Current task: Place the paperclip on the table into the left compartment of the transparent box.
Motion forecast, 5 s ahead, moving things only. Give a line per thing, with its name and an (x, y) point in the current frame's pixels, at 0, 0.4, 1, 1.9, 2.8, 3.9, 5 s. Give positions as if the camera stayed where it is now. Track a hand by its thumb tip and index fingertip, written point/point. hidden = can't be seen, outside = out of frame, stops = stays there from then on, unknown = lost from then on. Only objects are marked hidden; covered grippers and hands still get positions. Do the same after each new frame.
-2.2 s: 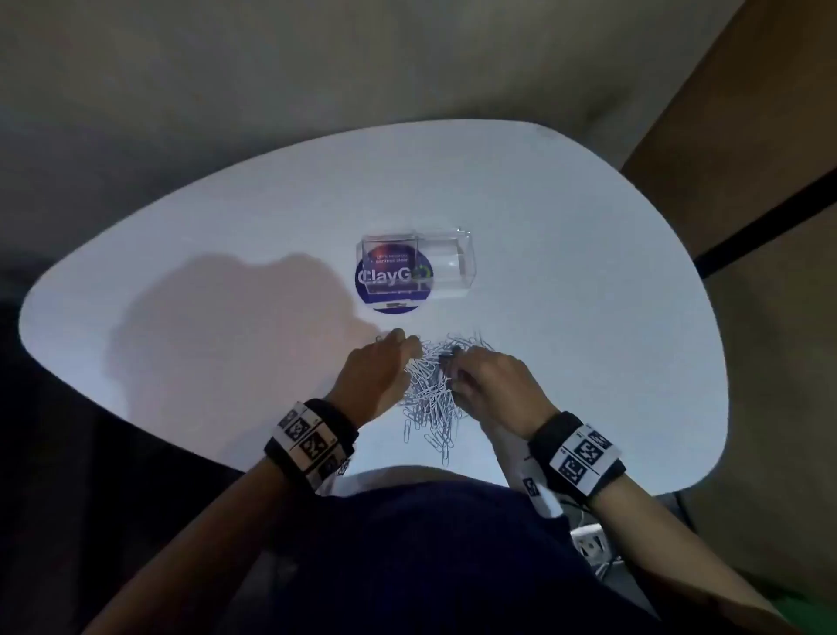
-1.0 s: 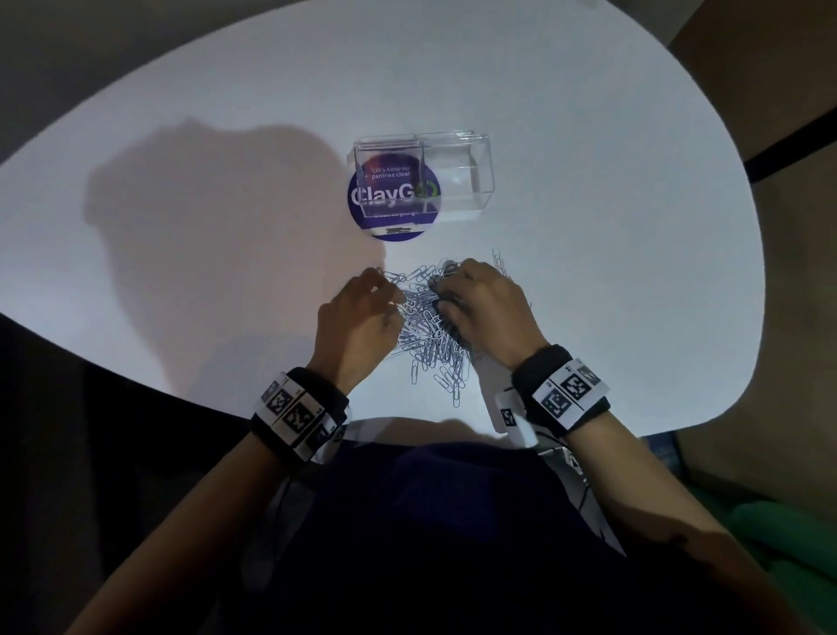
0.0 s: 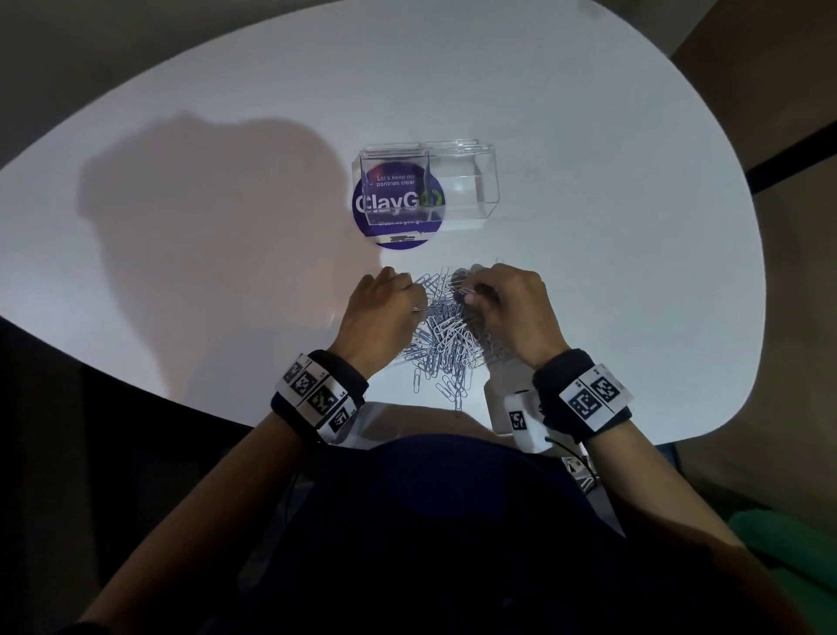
small bunch of paperclips: (421, 301) (400, 273) (383, 173) hidden hidden hidden hidden
small bunch of paperclips: (463, 288) (467, 236) (415, 173) hidden hidden hidden hidden
left hand: (423, 311)/(419, 309) (430, 279)/(422, 282) (380, 180)/(386, 184) (415, 328)/(426, 300) (406, 288)/(411, 288) (395, 238)/(394, 240) (435, 318)/(442, 298)
right hand: (469, 298)/(465, 291) (459, 242)/(458, 234) (421, 176)/(409, 178) (447, 327)/(450, 306) (453, 279)/(456, 275) (459, 244)/(450, 243) (451, 323)/(449, 300)

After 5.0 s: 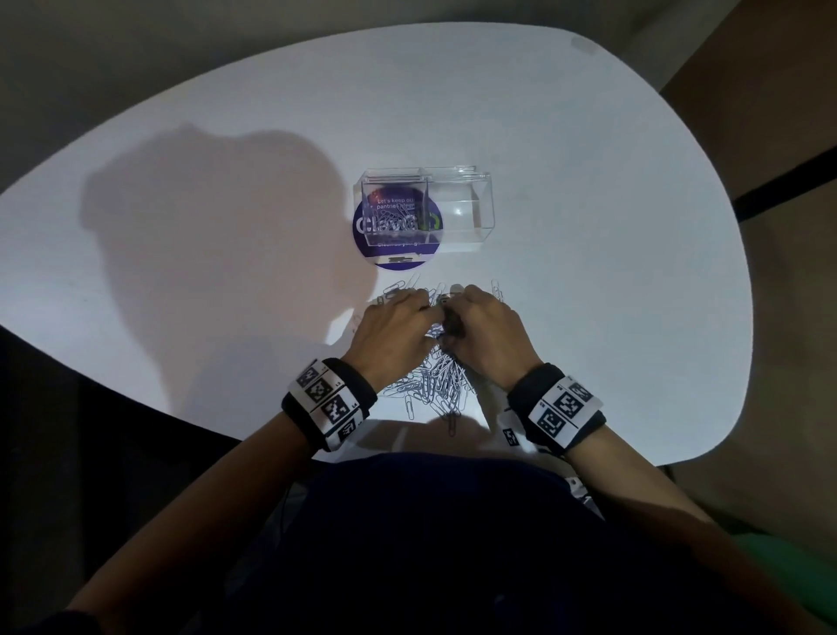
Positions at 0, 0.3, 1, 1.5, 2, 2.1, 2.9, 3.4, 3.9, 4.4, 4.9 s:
small bunch of paperclips: hidden hidden (394, 291) (377, 197) hidden hidden hidden hidden hidden hidden hidden
small bunch of paperclips: hidden hidden (458, 292) (408, 195) hidden hidden hidden hidden hidden hidden hidden
left hand: (431, 338)/(439, 318) (419, 319)/(417, 325) (401, 296)/(397, 303) (374, 193)/(382, 203) (377, 279)/(379, 274) (380, 303)/(380, 294) (404, 331)/(400, 310) (397, 333)/(399, 326) (426, 354)/(435, 347) (445, 379)/(428, 355) (425, 353)/(426, 346)
right hand: (447, 343)/(446, 321) (443, 341)/(442, 327) (458, 296)/(459, 295) (411, 203)/(412, 200) (440, 267)/(434, 262) (452, 286)/(439, 279) (466, 346)/(451, 320) (498, 335)/(494, 329) (470, 372)/(457, 363) (477, 366)/(470, 354) (451, 359)/(451, 354)

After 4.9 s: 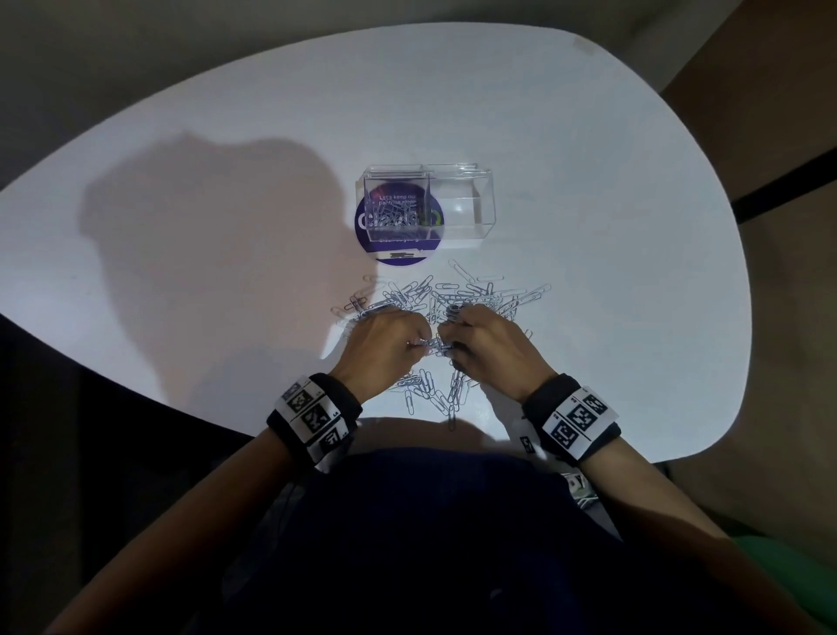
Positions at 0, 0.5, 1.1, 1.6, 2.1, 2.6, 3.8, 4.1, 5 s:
small bunch of paperclips: (421, 342) (414, 323) (375, 183) (378, 200) hidden hidden hidden hidden hidden
small bunch of paperclips: (443, 346) (461, 322) (426, 214) (412, 200) hidden hidden hidden hidden hidden
small bunch of paperclips: hidden hidden hidden hidden hidden (429, 340) (385, 198) (388, 197) hidden
small bunch of paperclips: hidden hidden hidden hidden hidden (445, 342) (411, 193) (422, 202) hidden
left hand: (426, 348)/(428, 341) (420, 330)/(415, 320) (386, 194)/(382, 188) (362, 196)/(380, 197) (430, 383)/(432, 339) (426, 353)/(426, 340) (383, 200)/(390, 206) (378, 195)/(390, 195) (387, 363)/(390, 336)
right hand: (452, 354)/(452, 349) (464, 328)/(462, 320) (428, 221)/(425, 216) (430, 202)/(408, 201) (448, 354)/(440, 337) (453, 358)/(456, 347) (419, 195)/(417, 206) (425, 211)/(405, 209) (439, 372)/(442, 327)

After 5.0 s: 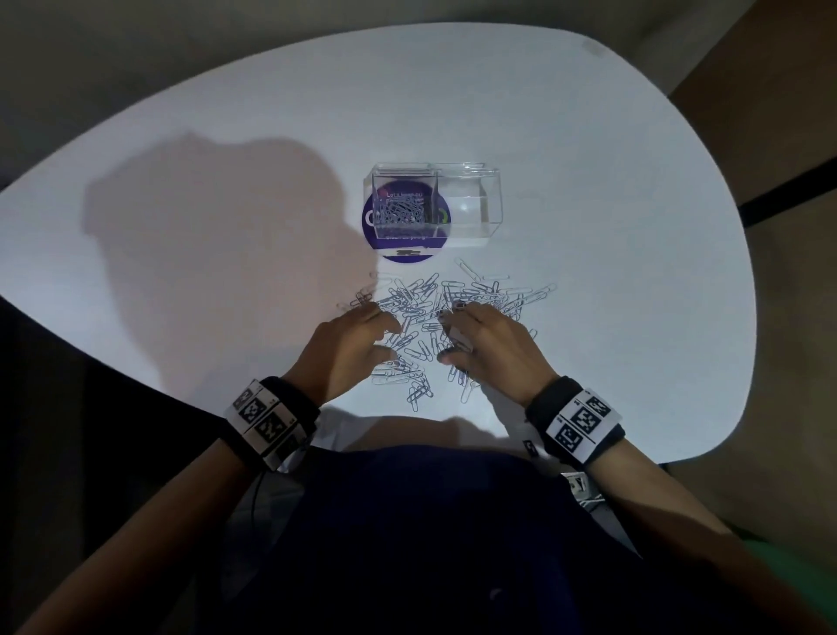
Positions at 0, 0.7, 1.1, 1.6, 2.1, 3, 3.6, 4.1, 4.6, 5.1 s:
small bunch of paperclips: hidden hidden (426, 340) (412, 321) (409, 195) hidden hidden hidden hidden hidden
small bunch of paperclips: hidden hidden (441, 339) (450, 320) (425, 200) hidden hidden hidden hidden hidden
small bunch of paperclips: hidden hidden hidden hidden hidden (381, 306) (377, 302) (376, 313) (359, 291) hidden
left hand: (392, 359)/(395, 333) (419, 354)/(416, 336) (412, 349)/(416, 345) (405, 335)/(411, 331) (402, 196)/(404, 216) (387, 314)/(377, 308) (372, 306)/(375, 300) (388, 316)/(379, 314) (365, 290)/(357, 293) (382, 318)/(381, 324)
right hand: (444, 369)/(447, 325) (445, 361)/(448, 340) (450, 349)/(443, 346) (465, 329)/(458, 326) (439, 208)/(427, 211) (439, 289)/(436, 292) (460, 320)/(460, 321) (446, 333)/(446, 318) (466, 308)/(469, 311) (463, 320)/(462, 324)

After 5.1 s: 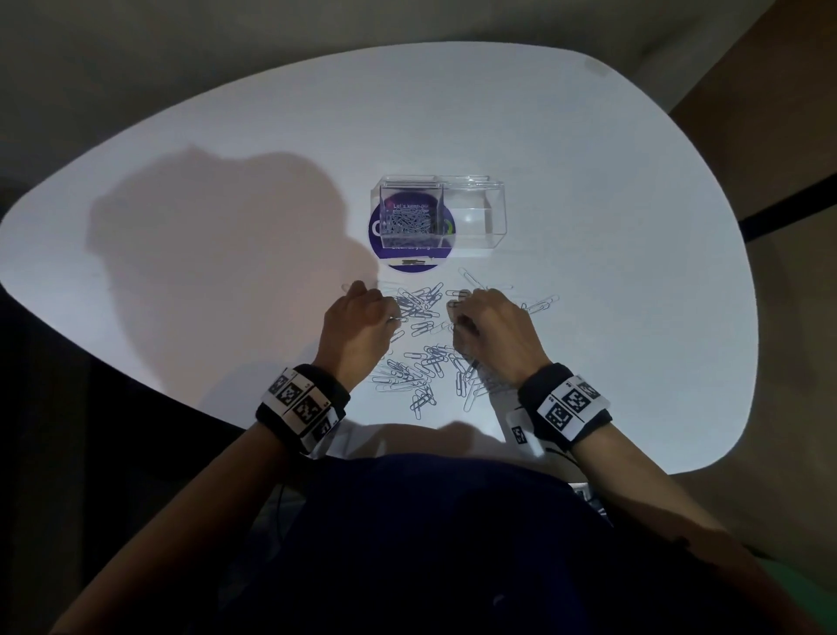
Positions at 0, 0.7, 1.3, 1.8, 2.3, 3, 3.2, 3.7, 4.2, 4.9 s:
small bunch of paperclips: hidden hidden hidden hidden hidden (395, 309) (390, 302) (394, 265) (400, 205) hidden
small bunch of paperclips: hidden hidden hidden (456, 330) hidden hidden hidden (423, 321) (434, 208) (414, 225)
left hand: (386, 326)/(386, 332) (406, 341)/(414, 334) (413, 343)/(410, 341) (405, 340)/(408, 350) (426, 357)/(417, 339) (394, 315)/(395, 319) (388, 307)/(388, 312) (390, 271)/(392, 277) (391, 204)/(406, 201) (349, 290)/(347, 285)
right hand: (466, 329)/(466, 332) (466, 346)/(468, 349) (465, 340)/(469, 339) (463, 341)/(474, 340) (456, 384)/(448, 343) (441, 339)/(443, 340) (441, 340)/(427, 332) (431, 338)/(435, 341) (438, 215)/(438, 222) (421, 228)/(418, 232)

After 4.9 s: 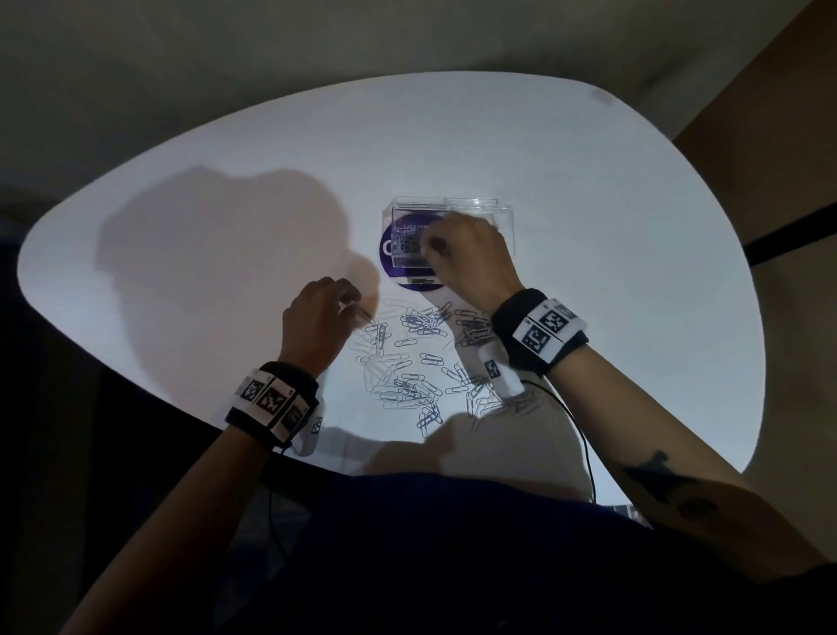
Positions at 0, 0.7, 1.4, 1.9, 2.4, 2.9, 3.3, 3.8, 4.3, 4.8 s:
small bunch of paperclips: hidden (372, 323) (373, 324) (377, 302) (382, 279) (387, 253) (420, 237) hidden hidden hidden
small bunch of paperclips: hidden hidden hidden (433, 303) (429, 307) (426, 233) (438, 239) hidden hidden hidden
small bunch of paperclips: hidden hidden hidden hidden hidden hidden hidden (431, 303) (418, 237) hidden
small bunch of paperclips: hidden hidden hidden hidden hidden hidden hidden (444, 307) (452, 260) (439, 231)
left hand: (360, 307)/(358, 302) (368, 328)/(370, 324) (372, 330)/(368, 328) (375, 339)/(376, 331) (340, 353)/(356, 346) (379, 265)/(386, 258) (406, 243)/(421, 236) (428, 306)/(432, 302) (409, 238)/(420, 245) (410, 308)/(410, 311)
right hand: (432, 249)/(429, 253) (451, 317)/(454, 319) (449, 319)/(447, 319) (435, 313)/(426, 298) (439, 316)/(445, 318) (427, 239)/(429, 236) (441, 245)/(441, 245) (455, 313)/(456, 317) (456, 266)/(454, 269) (444, 234)/(440, 232)

